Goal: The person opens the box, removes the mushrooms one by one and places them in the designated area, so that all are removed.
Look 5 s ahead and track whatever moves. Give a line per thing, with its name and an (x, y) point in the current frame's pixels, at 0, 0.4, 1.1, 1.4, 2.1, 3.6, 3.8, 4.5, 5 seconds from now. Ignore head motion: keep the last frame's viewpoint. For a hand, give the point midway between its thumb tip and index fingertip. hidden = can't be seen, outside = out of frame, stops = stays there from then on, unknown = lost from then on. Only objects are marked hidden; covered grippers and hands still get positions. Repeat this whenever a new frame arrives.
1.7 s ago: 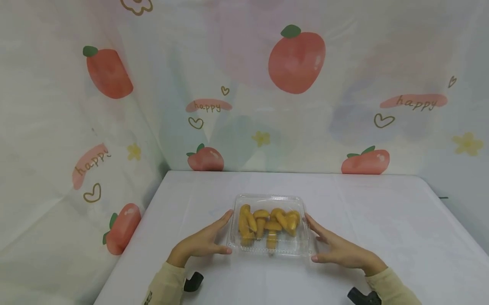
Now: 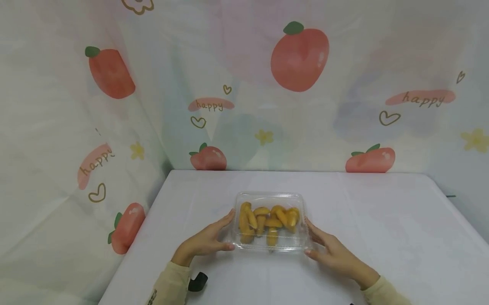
left hand: (244, 228) (244, 228) (244, 227) (245, 228) (244, 231) (244, 210) (243, 206) (241, 194) (242, 189)
right hand: (312, 233) (311, 230) (318, 227) (319, 230) (323, 231) (324, 212) (324, 208) (325, 196) (324, 189)

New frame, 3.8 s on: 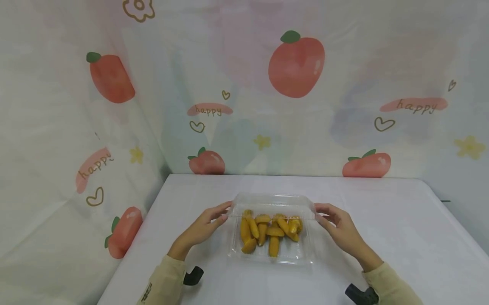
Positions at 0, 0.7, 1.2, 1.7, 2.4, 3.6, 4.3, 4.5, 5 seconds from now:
clear plastic clamshell box: (272, 227) (272, 221) (272, 219) (272, 216) (273, 213) (273, 215) (272, 220) stops
left hand: (241, 209) (239, 197) (240, 193) (243, 190) (246, 182) (248, 179) (246, 183) (242, 183) (235, 186)
right hand: (321, 212) (321, 200) (321, 193) (319, 189) (316, 188) (312, 183) (313, 187) (317, 187) (320, 193)

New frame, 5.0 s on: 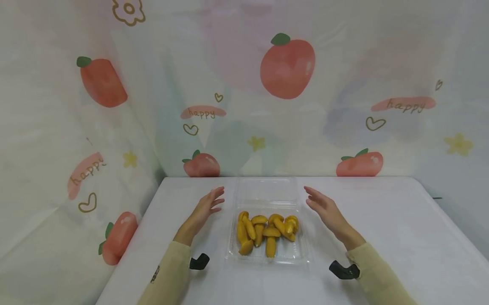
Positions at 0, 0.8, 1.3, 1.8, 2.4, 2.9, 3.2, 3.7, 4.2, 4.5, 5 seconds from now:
left hand: (229, 188) (238, 207) (239, 212) (240, 216) (243, 222) stops
right hand: (314, 193) (308, 202) (303, 204) (301, 207) (299, 210) (296, 214) (295, 215) (294, 221) (293, 228) (293, 228) (299, 217)

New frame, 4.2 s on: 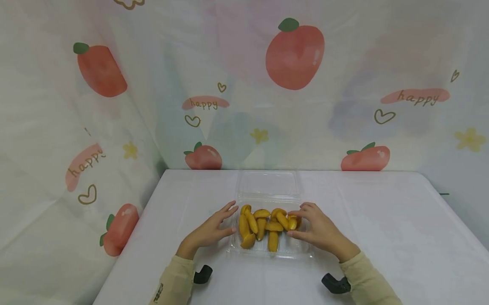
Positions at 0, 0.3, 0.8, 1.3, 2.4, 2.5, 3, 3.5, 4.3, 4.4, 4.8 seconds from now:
yellow mushroom: (294, 222) (293, 221) (295, 216) (299, 210) (303, 202) (303, 202) (310, 202) (315, 205) (323, 202) (323, 202) (330, 202)
right hand: (297, 224) (297, 223) (303, 212) (311, 209) (313, 199) (313, 200) (315, 194) (323, 193) (327, 189) (328, 189) (331, 190)

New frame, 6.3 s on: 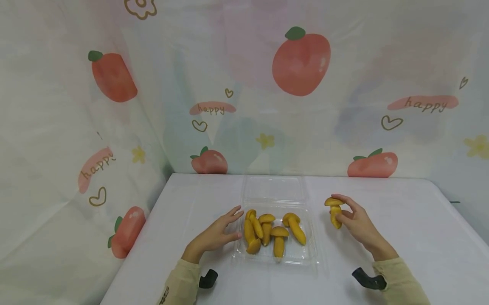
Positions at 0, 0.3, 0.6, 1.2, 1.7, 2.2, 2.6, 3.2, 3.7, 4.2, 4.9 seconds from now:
yellow mushroom: (335, 212) (332, 216) (329, 219) (327, 222) stops
right hand: (340, 204) (338, 209) (335, 212) (331, 215) (332, 216) (330, 216) (330, 214) (333, 205) (328, 204) (315, 210) (301, 223)

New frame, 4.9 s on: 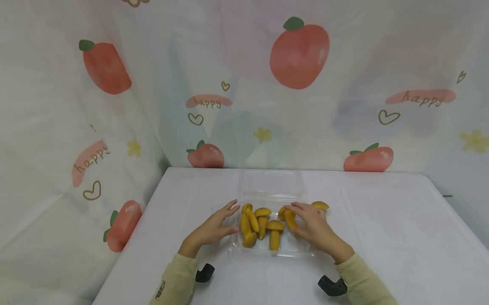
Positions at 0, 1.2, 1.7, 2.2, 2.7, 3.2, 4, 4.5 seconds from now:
yellow mushroom: (290, 220) (290, 223) (293, 215) (298, 205) (306, 205) (313, 200) (326, 196) (333, 197)
right hand: (297, 217) (294, 224) (296, 213) (303, 203) (312, 198) (319, 197) (333, 192) (339, 193)

